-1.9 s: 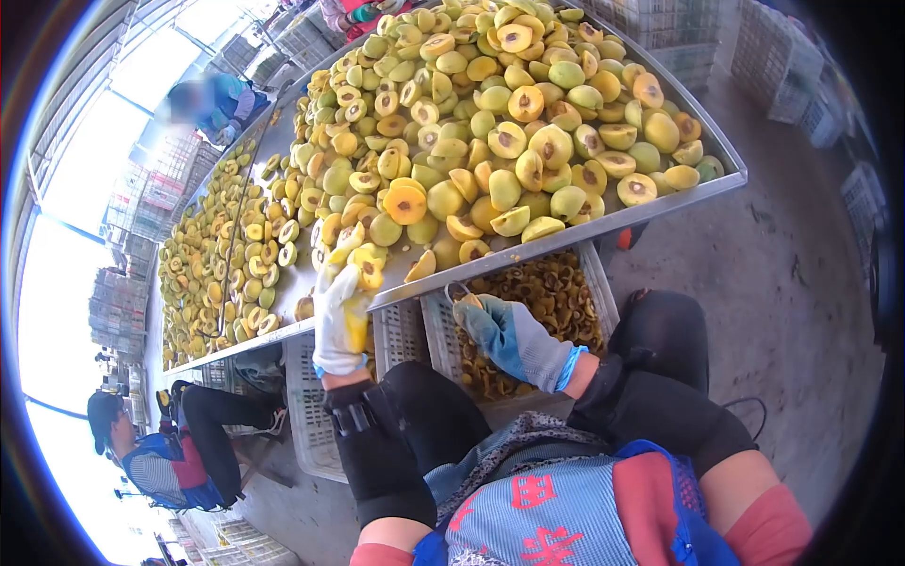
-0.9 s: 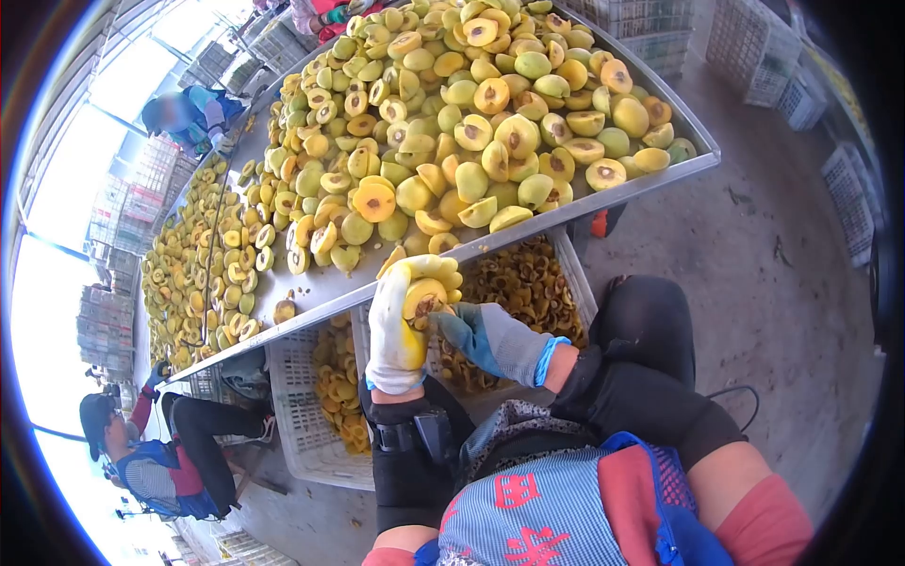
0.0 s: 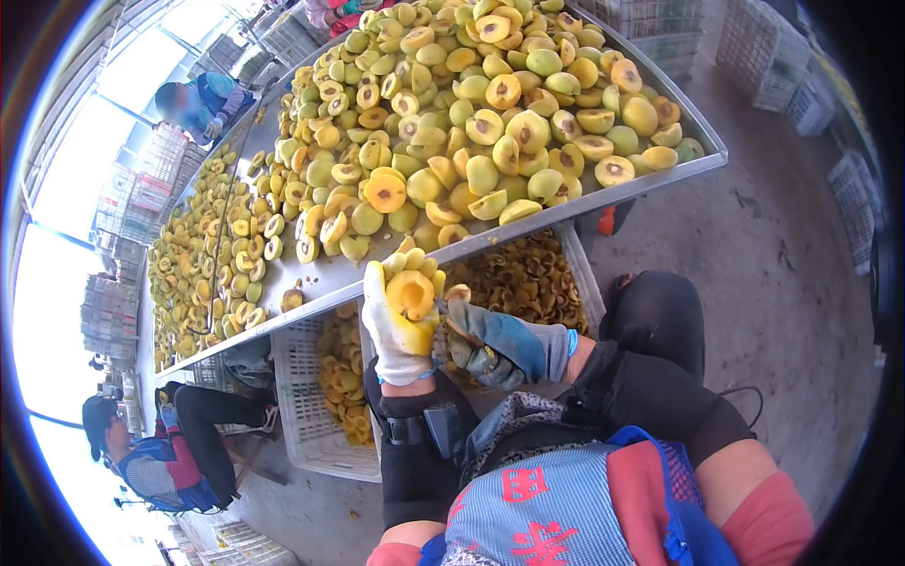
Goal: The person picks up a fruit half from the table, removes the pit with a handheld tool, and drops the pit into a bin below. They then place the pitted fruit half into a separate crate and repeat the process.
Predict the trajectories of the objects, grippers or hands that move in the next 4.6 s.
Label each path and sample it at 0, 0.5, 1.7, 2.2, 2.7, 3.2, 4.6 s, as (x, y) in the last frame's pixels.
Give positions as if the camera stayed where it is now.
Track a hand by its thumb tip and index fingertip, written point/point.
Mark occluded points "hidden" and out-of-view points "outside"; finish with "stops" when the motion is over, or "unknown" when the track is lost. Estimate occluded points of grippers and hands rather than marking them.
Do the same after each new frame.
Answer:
pitting tool with metal loop: (452, 304) (452, 311) (454, 279) (449, 284) (454, 285) (441, 297) (469, 296)
yellow peach half: hidden (339, 233) (434, 267) (434, 277) (437, 277) (439, 281) (318, 326)
left hand: (376, 268)/(397, 262) (364, 245)/(337, 230) (420, 250)/(427, 232) (408, 262)/(431, 245) (400, 257)/(430, 242) (406, 251)/(450, 260) (297, 302)/(292, 297)
right hand: (453, 302)/(465, 360) (446, 319)/(452, 326) (445, 292)/(443, 291) (442, 304)/(426, 314) (444, 296)/(437, 307) (445, 293)/(432, 334) (463, 304)/(467, 313)

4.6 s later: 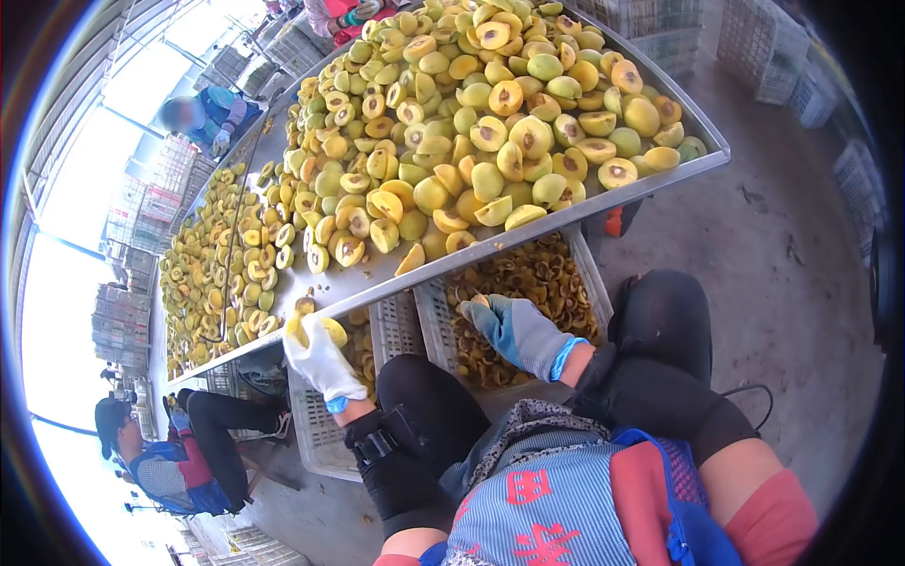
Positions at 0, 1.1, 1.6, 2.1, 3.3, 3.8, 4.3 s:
pitting tool with metal loop: (477, 301) (463, 274) (465, 283) (459, 276) (542, 233) (601, 178) (692, 118)
round yellow-green peach: hidden hidden hidden hidden (430, 282) (547, 217) (670, 128)
left hand: (309, 309)/(304, 305) (426, 257)/(431, 239) (404, 264)/(437, 247) (406, 263)/(439, 246) (413, 273)/(418, 252) (561, 247)/(532, 168) (476, 213)/(451, 183)
right hand: (470, 309)/(475, 318) (454, 285)/(455, 282) (451, 297)/(452, 290) (448, 299)/(436, 311) (518, 251)/(515, 249) (576, 188)/(561, 193) (680, 120)/(692, 112)

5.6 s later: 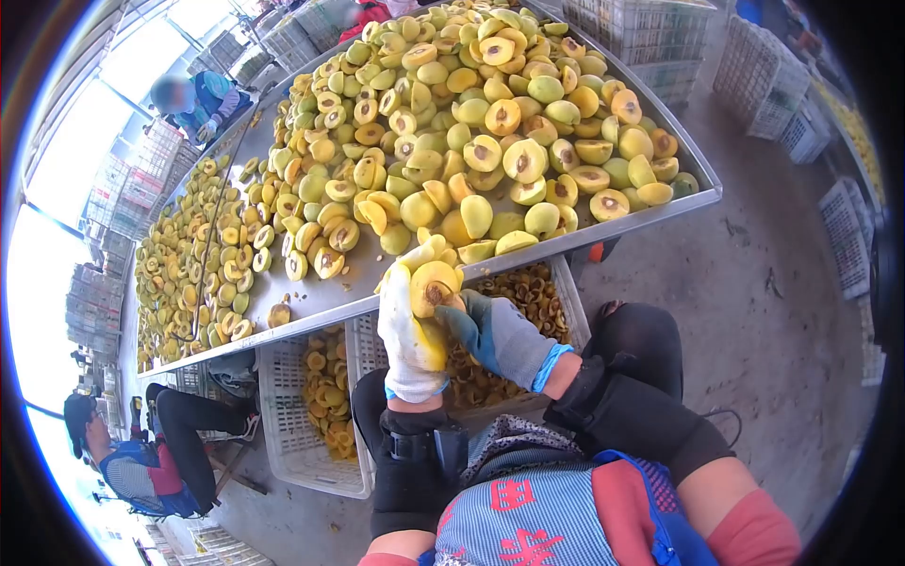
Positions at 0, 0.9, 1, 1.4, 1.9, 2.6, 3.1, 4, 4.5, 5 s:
pitting tool with metal loop: (450, 299) (432, 340) (432, 352) (463, 309) (458, 303) (444, 291) (439, 309) (439, 344) (436, 298) (439, 303)
yellow peach half: (434, 289) (419, 317) (398, 316) (300, 289) hidden hidden hidden hidden hidden hidden
yellow peach half: hidden hidden hidden hidden (364, 234) (426, 282) (425, 299) (273, 326) hidden hidden
yellow peach half: hidden hidden hidden hidden hidden (375, 268) (375, 268) (375, 268) (381, 265) (424, 296)
peach pit with flesh: (437, 293) (429, 335) (430, 350) (452, 304) hidden hidden hidden hidden hidden hidden
peach pit with flesh: hidden hidden hidden hidden hidden hidden hidden (374, 269) (398, 283) (422, 297)
left hand: (406, 272)/(426, 252) (382, 277)/(412, 287) (355, 287)/(378, 289) (317, 283)/(312, 275) (395, 239)/(364, 225) (442, 281)/(419, 254) (432, 284)/(412, 265) (294, 309)/(287, 311) (382, 257)/(368, 243) (384, 279)/(407, 258)
right hand: (442, 315)/(444, 311) (439, 348)/(448, 382) (443, 368)/(454, 378) (458, 321)/(475, 321) (452, 319)/(470, 311) (437, 306)/(436, 306) (431, 317)/(426, 328) (437, 344)/(447, 386) (433, 315)/(430, 314) (433, 316)/(434, 314)

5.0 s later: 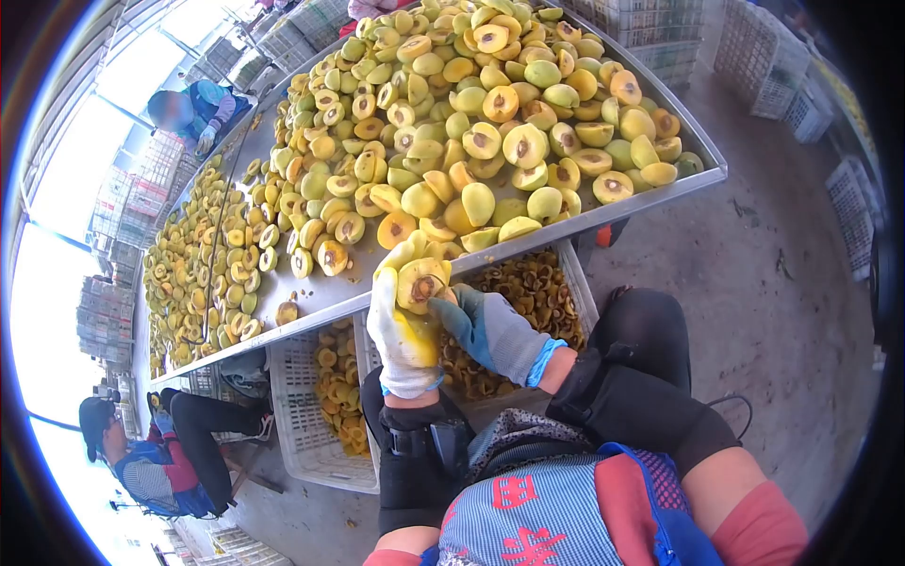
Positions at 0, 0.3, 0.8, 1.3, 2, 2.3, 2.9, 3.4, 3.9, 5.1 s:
pitting tool with metal loop: (443, 293) (442, 303) (445, 307) (450, 311) (452, 318) (441, 326) (438, 339) (470, 302) (473, 282) (444, 313)
yellow peach half: (423, 284) (423, 296) (430, 297) (437, 301) (442, 309) (442, 310) (419, 316) (256, 331) hidden hidden
orange-yellow peach half: (396, 229) (396, 229) (396, 229) (396, 229) (396, 229) (396, 229) (396, 229) (396, 229) (394, 222) (445, 293)
peach pit with flesh: (424, 287) (425, 300) (432, 301) (437, 305) (442, 314) (437, 322) (429, 335) (458, 298) hidden hidden
left hand: (385, 271)/(408, 249) (419, 280)/(413, 262) (403, 280)/(410, 265) (423, 286)/(415, 269) (409, 281)/(428, 280) (417, 274)/(443, 293) (377, 280)/(402, 283) (277, 315)/(264, 320) (406, 224)/(385, 209) (408, 275)/(434, 268)
right hand: (436, 305)/(438, 304) (434, 317)/(441, 314) (435, 317)/(426, 328) (439, 322)/(435, 327) (442, 329)/(437, 336) (445, 332)/(444, 363) (437, 342)/(437, 366) (467, 317)/(482, 317) (466, 298)/(479, 293) (436, 320)/(435, 341)

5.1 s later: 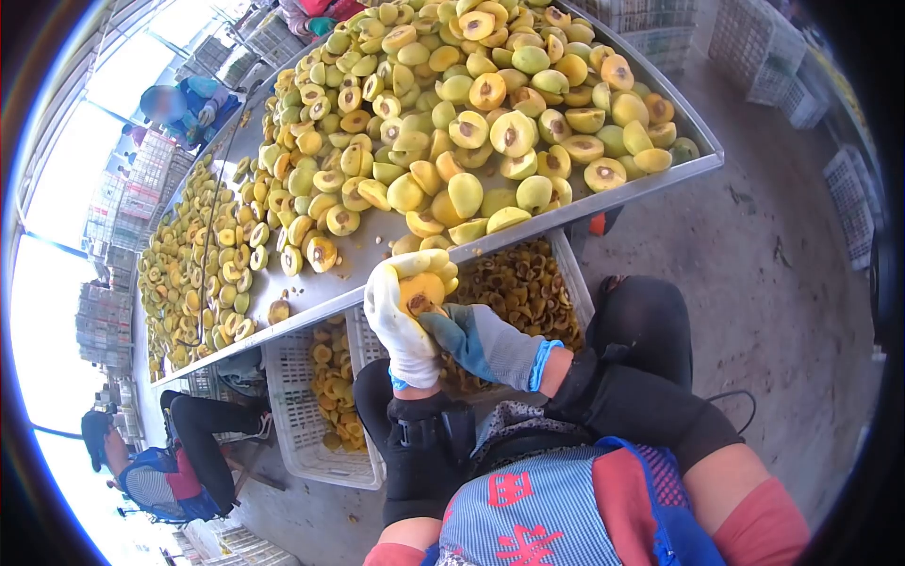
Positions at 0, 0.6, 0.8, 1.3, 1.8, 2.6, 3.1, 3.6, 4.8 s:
pitting tool with metal loop: (431, 308) (456, 330) (439, 334) (423, 318) (420, 280) (415, 294) (419, 302) (420, 314) hidden
orange-yellow peach half: (420, 294) (324, 332) (253, 324) (280, 277) stops
orange-yellow peach half: (321, 253) (321, 253) (321, 253) (328, 252) (386, 267) (390, 290) (408, 290) (424, 298) hidden
left hand: (391, 272)/(419, 263) (291, 302)/(308, 292) (271, 307)/(272, 309) (341, 244)/(326, 233) (348, 255)/(368, 237) (397, 274)/(377, 252) (370, 273)/(397, 257) (388, 259)/(419, 254) (304, 216)/(295, 212)
right hand: (422, 317)/(423, 338) (451, 338)/(467, 351) (434, 342)/(452, 348) (416, 329)/(430, 327) (413, 300)/(417, 297) (408, 307)/(411, 318) (417, 313)/(413, 331) (427, 313)/(434, 367) (430, 318)/(421, 320)

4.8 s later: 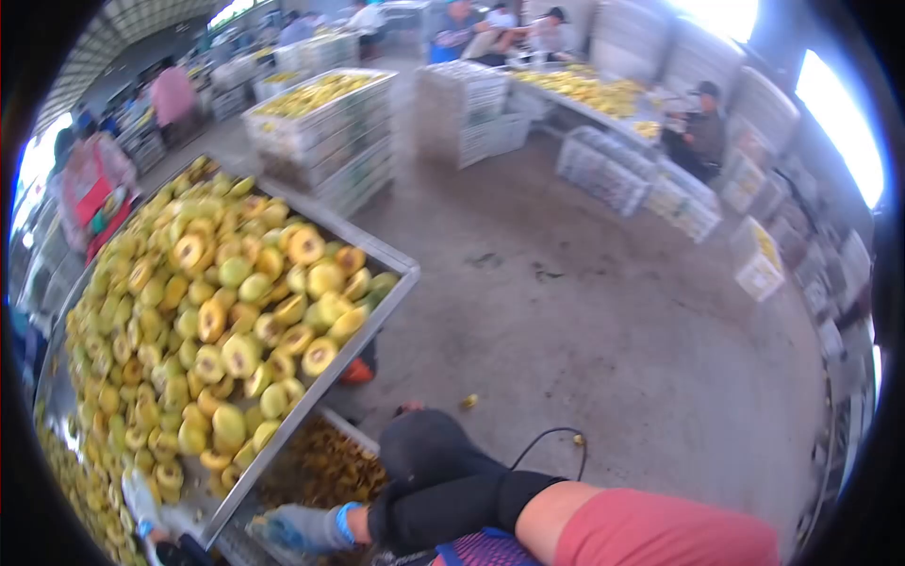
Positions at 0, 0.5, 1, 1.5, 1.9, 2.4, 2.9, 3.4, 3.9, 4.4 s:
yellow peach half: hidden (153, 503) (193, 508) (223, 486) (232, 488) (234, 492) (236, 497) (243, 486) (248, 486) (245, 513)
left hand: (136, 471)/(129, 468) (124, 502)/(126, 484) (180, 505)/(171, 487) (206, 487)/(192, 466) (190, 491)/(197, 466) (207, 495)/(204, 468) (197, 488)/(209, 465) (208, 487)/(232, 484) (211, 491)/(227, 475) (199, 509)/(230, 505)
right hand: (258, 533)/(257, 535) (255, 536)/(256, 536) (247, 498)/(238, 500) (236, 511)/(247, 507) (245, 506)/(254, 515) (243, 505)/(239, 508) (244, 507)/(247, 517) (263, 524)/(273, 542) (251, 526)/(262, 531) (261, 543)/(268, 545)

